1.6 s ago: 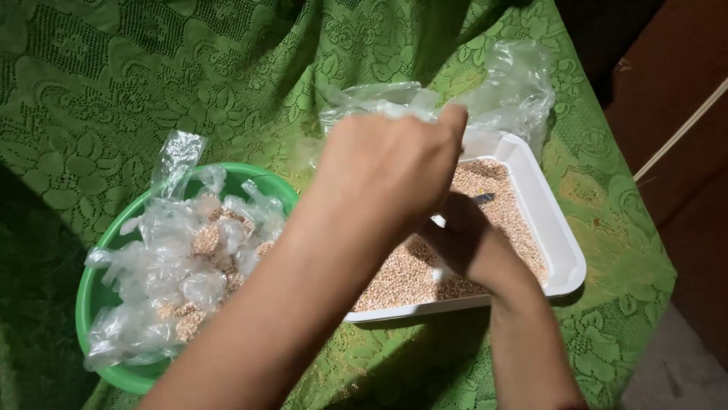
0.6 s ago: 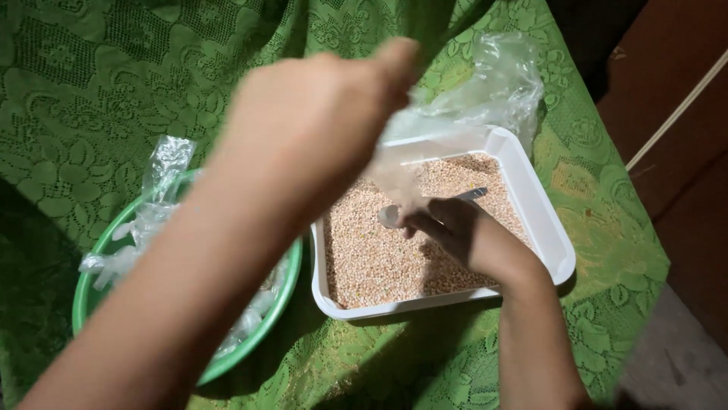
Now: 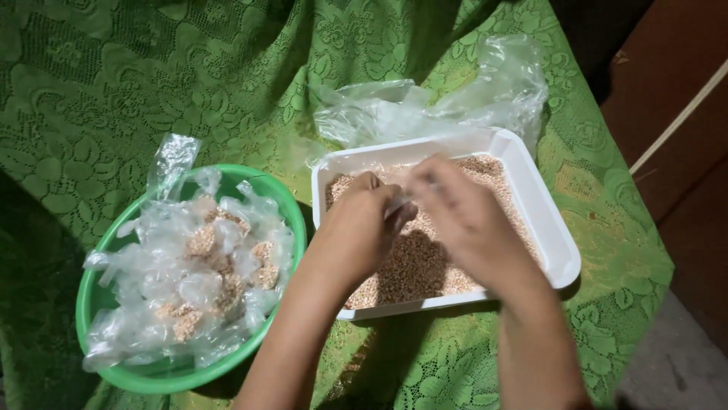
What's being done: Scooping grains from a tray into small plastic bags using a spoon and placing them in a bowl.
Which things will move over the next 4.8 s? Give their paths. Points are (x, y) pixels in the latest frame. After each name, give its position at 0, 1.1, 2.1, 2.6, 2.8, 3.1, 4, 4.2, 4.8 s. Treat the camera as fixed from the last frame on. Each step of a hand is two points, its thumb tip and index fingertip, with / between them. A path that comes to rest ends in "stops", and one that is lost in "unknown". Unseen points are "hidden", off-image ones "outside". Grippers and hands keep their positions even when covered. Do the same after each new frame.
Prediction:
small clear plastic bag of grains: (398, 205) (405, 200) (198, 288) hidden hidden hidden hidden hidden hidden
small clear plastic bag: (300, 153) (300, 153) (300, 153) (300, 153) (300, 153) (307, 142) (363, 216) (380, 198) (379, 215)
left hand: (405, 216)/(405, 218) (404, 194)/(399, 186) (184, 266)/(165, 248) (229, 207)/(191, 161) (304, 139)/(288, 96) (302, 142)/(299, 135) (348, 159)/(334, 167) (378, 234)/(356, 166) (373, 246)/(373, 247)
right hand: (412, 186)/(407, 202) (423, 190)/(420, 173) (497, 161)/(498, 153) (493, 173)/(489, 170) (488, 174)/(483, 171) (488, 178)/(482, 169) (347, 254)/(349, 186) (381, 218)/(404, 142) (415, 189)/(414, 197)

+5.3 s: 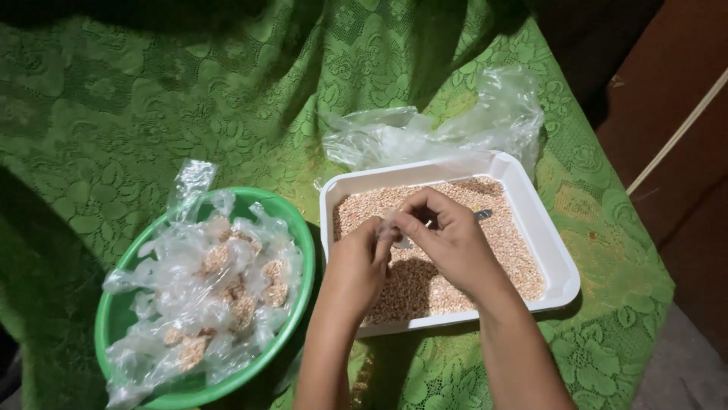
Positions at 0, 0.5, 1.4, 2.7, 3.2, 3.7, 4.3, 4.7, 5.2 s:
small clear plastic bag: (388, 228) (384, 232) (380, 230) (393, 237) (400, 243) (397, 239) (396, 243) (399, 244) (416, 243)
metal spoon: (480, 215) (440, 226) (433, 213) (454, 200) (456, 208) (451, 213) (434, 229) (475, 226) (525, 198)
left hand: (399, 231)/(400, 243) (358, 215)/(384, 253) (355, 212)/(358, 259) (379, 218)/(395, 246) (385, 225)/(397, 252) (378, 221)/(384, 260) (376, 221)/(393, 262) (381, 225)/(396, 263) (406, 247)/(409, 236)
right hand: (390, 218)/(391, 222) (485, 226)/(471, 209) (450, 195)/(444, 197) (479, 181)/(462, 192) (478, 189)/(464, 197) (472, 197)/(455, 204) (448, 198)/(443, 231) (508, 196)/(490, 213) (590, 167)/(560, 176)

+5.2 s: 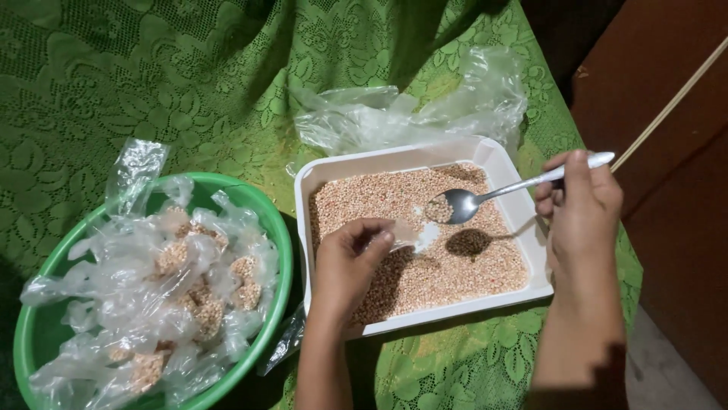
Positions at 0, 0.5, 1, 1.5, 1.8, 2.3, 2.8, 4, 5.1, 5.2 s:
metal spoon: (512, 187) (503, 196) (461, 195) (454, 224) (485, 209) (469, 195) (455, 209) (488, 218) (486, 206) (451, 225)
left hand: (391, 239)/(394, 227) (391, 233)/(398, 238) (394, 243)/(389, 223) (377, 229)/(396, 222) (363, 217)/(390, 257) (375, 220)/(374, 268) (371, 220)/(374, 266) (372, 219)/(365, 267) (371, 220)/(377, 274) (369, 219)/(377, 274)
right hand: (580, 156)/(549, 164) (559, 155)/(534, 170) (509, 162)/(481, 182) (479, 194)/(461, 205) (528, 169)/(503, 185) (507, 161)/(487, 174) (478, 185)/(464, 194) (510, 188)/(498, 201) (508, 176)/(492, 195) (475, 191)/(461, 204)

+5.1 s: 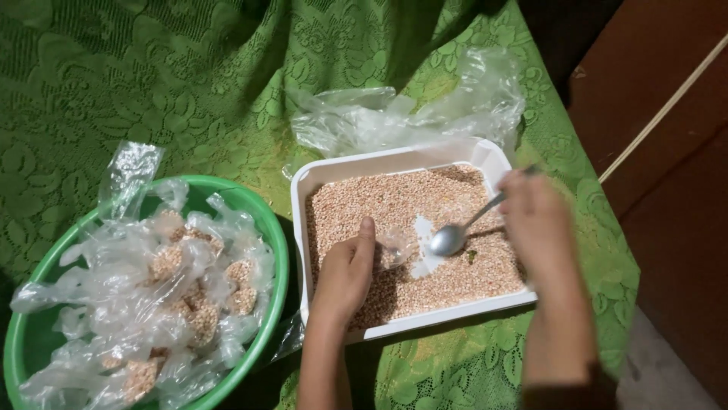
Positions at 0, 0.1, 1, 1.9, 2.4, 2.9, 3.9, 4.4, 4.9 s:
small clear plastic bag: (391, 247) (391, 250) (386, 233) (388, 238) (388, 235) (387, 242) stops
metal spoon: (483, 210) (449, 228) (423, 204) (459, 196) (458, 198) (469, 192) (467, 202) (462, 209) (505, 195)
left hand: (368, 223)/(374, 278) (366, 222)/(374, 278) (366, 221)/(361, 270) (361, 216)/(377, 250) (358, 218)/(367, 275) (363, 220)/(359, 268) stops
right hand: (505, 179)/(490, 198) (472, 194)/(458, 208) (448, 208)/(434, 200) (485, 179)/(474, 191) (500, 179)/(479, 186) (514, 163)/(491, 174) (513, 164)/(492, 179) (491, 186)/(477, 192) (557, 165)/(534, 176)

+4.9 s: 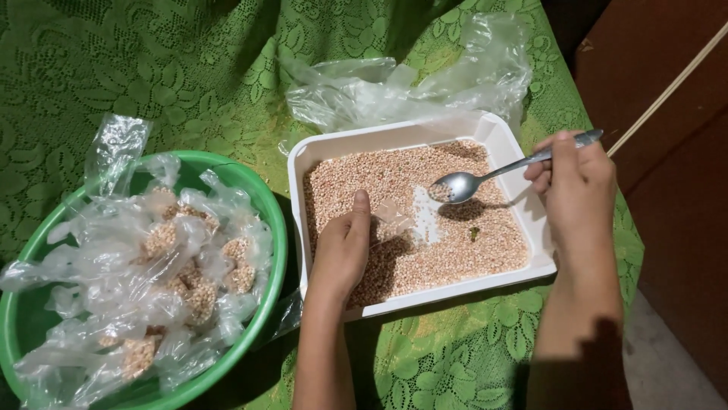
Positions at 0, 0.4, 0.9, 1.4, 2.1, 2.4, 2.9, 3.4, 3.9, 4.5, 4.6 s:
small clear plastic bag: (389, 219) (389, 219) (385, 221) (385, 221) (364, 221) (389, 219) stops
metal spoon: (508, 167) (505, 164) (440, 185) (460, 175) (435, 199) (469, 186) (481, 166) (458, 177) (457, 182) (470, 165) (483, 159)
left hand: (363, 194)/(355, 244) (363, 195)/(355, 244) (359, 197)/(366, 253) (363, 194)/(355, 245) (320, 183)/(384, 217) (364, 199)/(383, 243) (366, 198)/(358, 244) (359, 195)/(371, 247) (359, 195)/(371, 250) (358, 195)/(356, 243) (358, 193)/(355, 242)
right hand: (564, 135)/(540, 147) (554, 132)/(534, 143) (466, 157)/(449, 174) (503, 141)/(483, 155) (452, 164)/(441, 189) (506, 153)/(483, 171) (528, 131)/(506, 144) (492, 148)/(473, 163) (500, 149)/(476, 161) (521, 132)/(498, 145) (533, 129)/(512, 140)

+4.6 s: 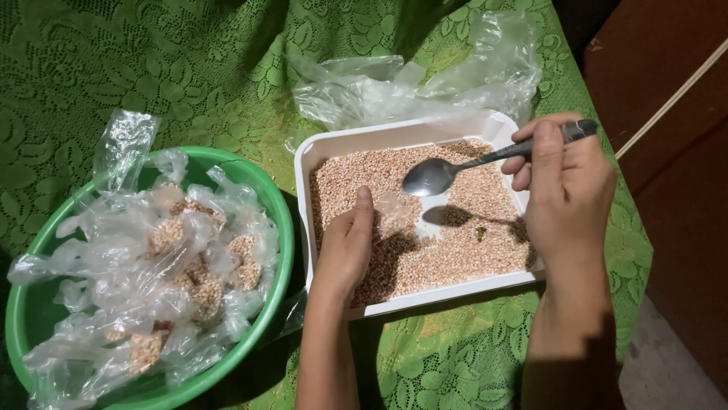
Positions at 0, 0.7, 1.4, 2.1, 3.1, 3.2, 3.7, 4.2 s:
metal spoon: (493, 157) (463, 186) (484, 160) (454, 190) (477, 166) (456, 181) (484, 165) (483, 163)
left hand: (365, 190)/(361, 239) (363, 191)/(374, 246) (363, 190)/(359, 239) (363, 191)/(376, 244) (362, 189)/(376, 243) (361, 190)/(375, 244) (363, 189)/(368, 242) (362, 186)/(359, 234)
right hand: (544, 127)/(522, 138) (502, 152)/(480, 166) (535, 130)/(511, 141) (487, 158)/(467, 174) (522, 137)/(500, 152) (487, 151)/(472, 167) (531, 140)/(506, 149) (539, 132)/(515, 144)

